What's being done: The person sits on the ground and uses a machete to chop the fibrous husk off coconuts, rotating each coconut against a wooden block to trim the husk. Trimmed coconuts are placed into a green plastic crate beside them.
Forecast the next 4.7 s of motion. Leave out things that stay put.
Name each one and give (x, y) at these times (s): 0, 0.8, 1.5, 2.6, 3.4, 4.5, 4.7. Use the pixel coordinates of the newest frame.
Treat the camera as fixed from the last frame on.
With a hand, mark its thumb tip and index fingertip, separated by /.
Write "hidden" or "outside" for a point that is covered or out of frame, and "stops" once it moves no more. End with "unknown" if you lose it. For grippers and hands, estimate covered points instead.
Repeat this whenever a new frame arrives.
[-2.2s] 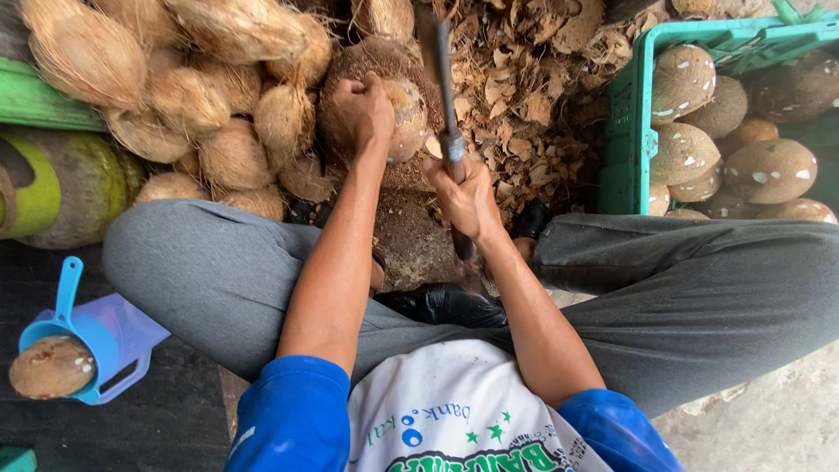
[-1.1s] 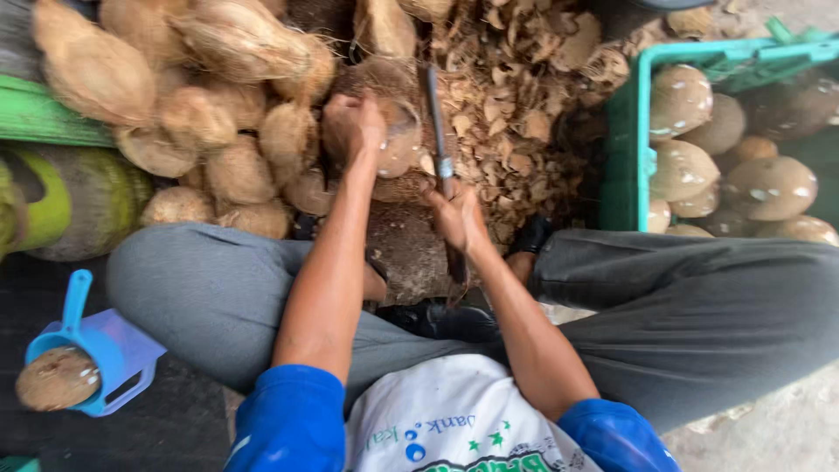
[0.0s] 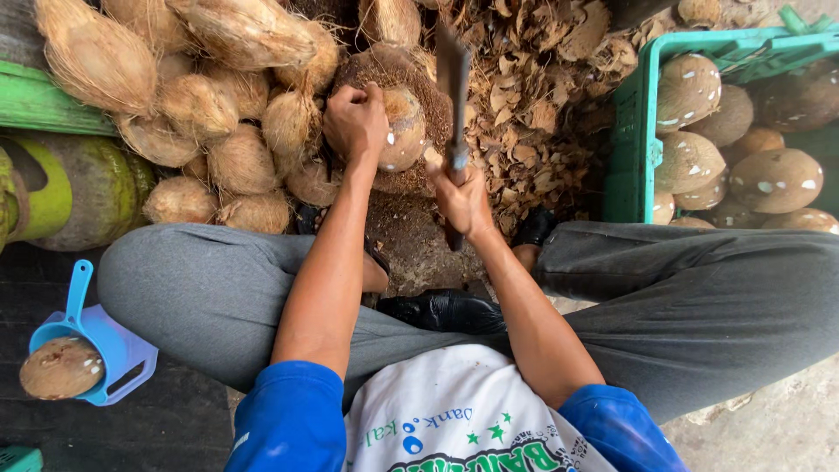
partly shelled coconut: (388, 128) (368, 129) (382, 130) (371, 132) (371, 135) stops
machete with wooden handle: (458, 140) (449, 148) (443, 148) (435, 165) (429, 166) (444, 158) (449, 153)
left hand: (370, 85)/(373, 106) (368, 97)/(340, 98) (361, 92)/(350, 97) (349, 95)/(347, 102) (385, 109)/(341, 88) (374, 108)/(348, 90) (401, 122)/(354, 84)
right hand: (431, 165)/(447, 188) (435, 171)/(448, 175) (433, 168)/(440, 182) (420, 183)/(433, 197) (408, 180)/(428, 196) (421, 179)/(437, 192) (430, 169)/(445, 185)

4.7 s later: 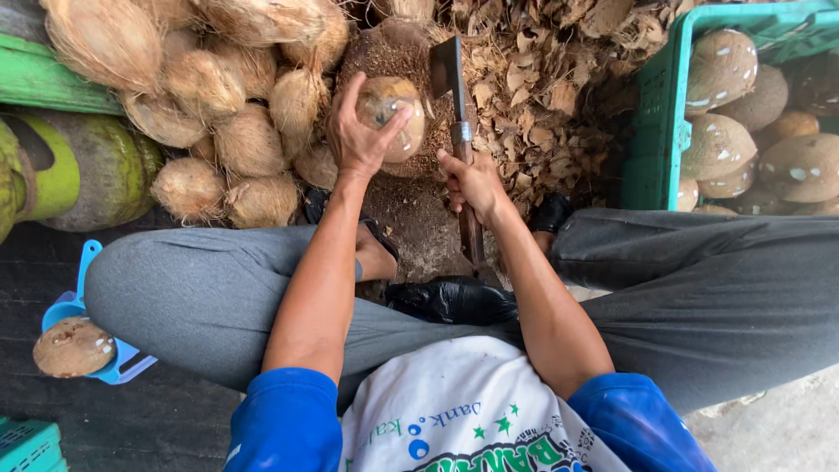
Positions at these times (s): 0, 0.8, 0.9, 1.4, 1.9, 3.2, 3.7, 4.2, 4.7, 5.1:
partly shelled coconut: (387, 119) (396, 113) (394, 112) (364, 108) (393, 111) (403, 109) (400, 112) (388, 112) stops
machete with wooden handle: (461, 135) (461, 151) (460, 148) (441, 152) (495, 113) (476, 124) (453, 144) (454, 146) (464, 139) (457, 142)
left hand: (412, 102)/(364, 61) (416, 92)/(358, 72) (408, 94)/(356, 73) (334, 85)/(324, 112) (420, 130)/(379, 65) (390, 51)/(382, 70) (392, 59)/(385, 76) (373, 62)/(369, 87) (373, 59)/(369, 83) (371, 65)/(365, 89)
right hand: (441, 151)/(456, 169) (447, 174)/(454, 184) (449, 168)/(450, 179) (433, 181)/(447, 188) (476, 148)/(483, 144) (450, 149)/(460, 170) (443, 159)/(454, 179) (436, 157)/(457, 181) (443, 152)/(454, 172) (438, 156)/(448, 175)

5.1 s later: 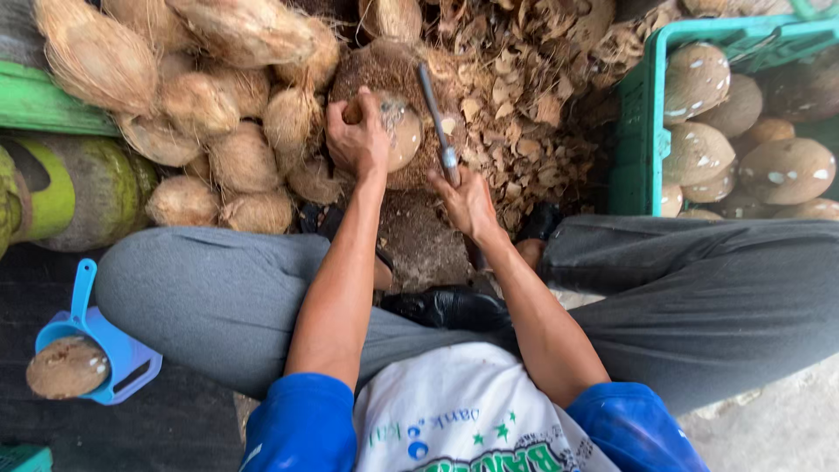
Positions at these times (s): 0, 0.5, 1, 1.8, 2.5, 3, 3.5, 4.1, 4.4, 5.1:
machete with wooden handle: (448, 156) (453, 152) (449, 145) (432, 161) (449, 159) (432, 160) (437, 164) (435, 171) (440, 170) (453, 147)
left hand: (364, 84)/(358, 107) (358, 81)/(355, 107) (364, 66)/(366, 90) (357, 68)/(358, 93) (365, 69)/(363, 89) (362, 70)/(360, 90) (361, 74)/(361, 93) (356, 82)/(353, 94) (354, 94)/(351, 113) (367, 92)/(335, 100)
right hand: (431, 170)/(441, 188) (434, 166)/(453, 189) (427, 163)/(447, 186) (417, 176)/(432, 194) (429, 171)/(440, 192) (415, 181)/(431, 198) (422, 184)/(431, 200) (418, 189)/(427, 201) (429, 187)/(428, 198) (433, 168)/(450, 189)

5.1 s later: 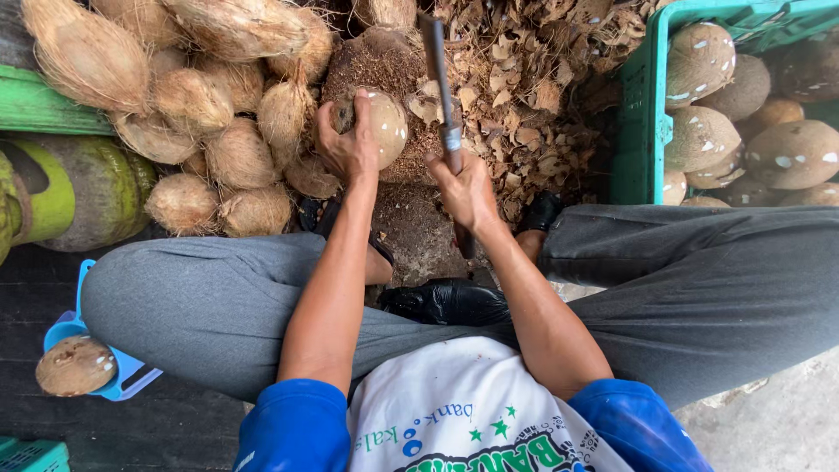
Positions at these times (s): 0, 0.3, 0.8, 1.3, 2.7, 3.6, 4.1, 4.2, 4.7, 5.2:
partly shelled coconut: (370, 128) (374, 126) (373, 126) (371, 129) (375, 124) (379, 127) (358, 110) (339, 104) (381, 126) (384, 127)
machete with wooden handle: (451, 138) (437, 154) (447, 145) (441, 160) (437, 162) (453, 139) (445, 144) (435, 156) (498, 111) (453, 140)
left hand: (362, 84)/(331, 93) (365, 90)/(337, 91) (364, 88)/(335, 90) (359, 95)/(329, 99) (368, 78)/(348, 73) (399, 105)/(367, 77) (358, 91)/(315, 98) (333, 79)/(291, 90) (394, 78)/(359, 65) (368, 79)/(370, 88)
right hand: (432, 160)/(449, 181) (422, 175)/(430, 191) (430, 164)/(441, 184) (429, 179)/(438, 182) (421, 174)/(431, 190) (436, 159)/(438, 172) (425, 171)/(440, 182) (426, 186)/(443, 192) (478, 141)/(487, 149) (436, 160)/(448, 179)

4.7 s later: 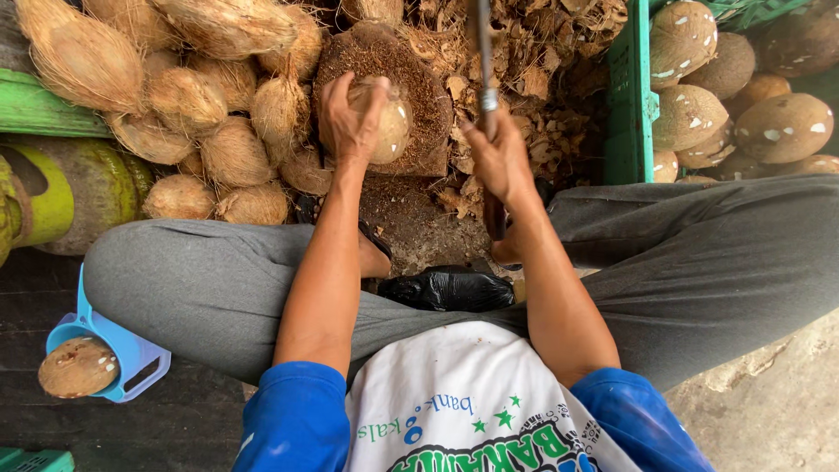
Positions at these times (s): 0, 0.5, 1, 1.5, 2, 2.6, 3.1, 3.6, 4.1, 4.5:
machete with wooden handle: (488, 101) (444, 131) (432, 142) (441, 138) (438, 146) (434, 151) (441, 150) (444, 144) (429, 152) (431, 158)
left hand: (383, 72)/(349, 61) (359, 74)/(362, 84) (363, 76)/(362, 86) (363, 82)/(364, 85) (365, 87)/(364, 91) (362, 84)/(357, 88) (361, 92)/(356, 96) (344, 79)/(357, 93) (352, 89)/(353, 95) (361, 90)/(352, 92)
right hand: (469, 132)/(479, 139) (429, 152)/(442, 170) (421, 161)/(433, 180) (425, 155)/(440, 173) (422, 162)/(438, 179) (429, 170)/(430, 175) (428, 170)/(432, 183) (427, 162)/(433, 181) (415, 176)/(431, 192) (422, 180)/(433, 192)

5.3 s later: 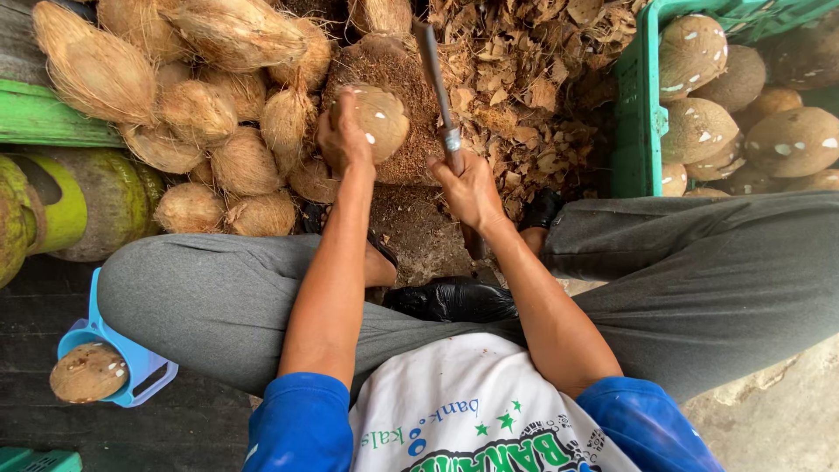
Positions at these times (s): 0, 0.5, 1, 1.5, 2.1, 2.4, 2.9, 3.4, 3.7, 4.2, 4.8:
partly shelled coconut: (370, 125) (381, 130) (376, 130) (380, 132) (384, 135) (383, 136) (385, 136) (387, 134) (384, 138) stops
machete with wooden handle: (452, 139) (446, 146) (456, 139) (451, 154) (452, 151) (440, 166) (446, 164) (445, 168) (441, 157) (478, 132) (439, 171)
left hand: (345, 93)/(334, 107) (363, 97)/(341, 110) (372, 95)/(352, 99) (379, 98)/(364, 89) (386, 99)/(365, 87) (386, 107)/(366, 95) (388, 106)/(363, 94) (395, 107)/(367, 92) (389, 107)/(367, 92) stops
right hand: (433, 162)/(451, 180) (432, 171)/(443, 187) (439, 161)/(457, 179) (430, 177)/(451, 195) (436, 175)/(444, 189) (430, 181)/(437, 196) (433, 183)/(442, 197) (431, 188)/(440, 206) (429, 190)/(434, 203) (442, 164)/(455, 184) (424, 197)/(434, 207)

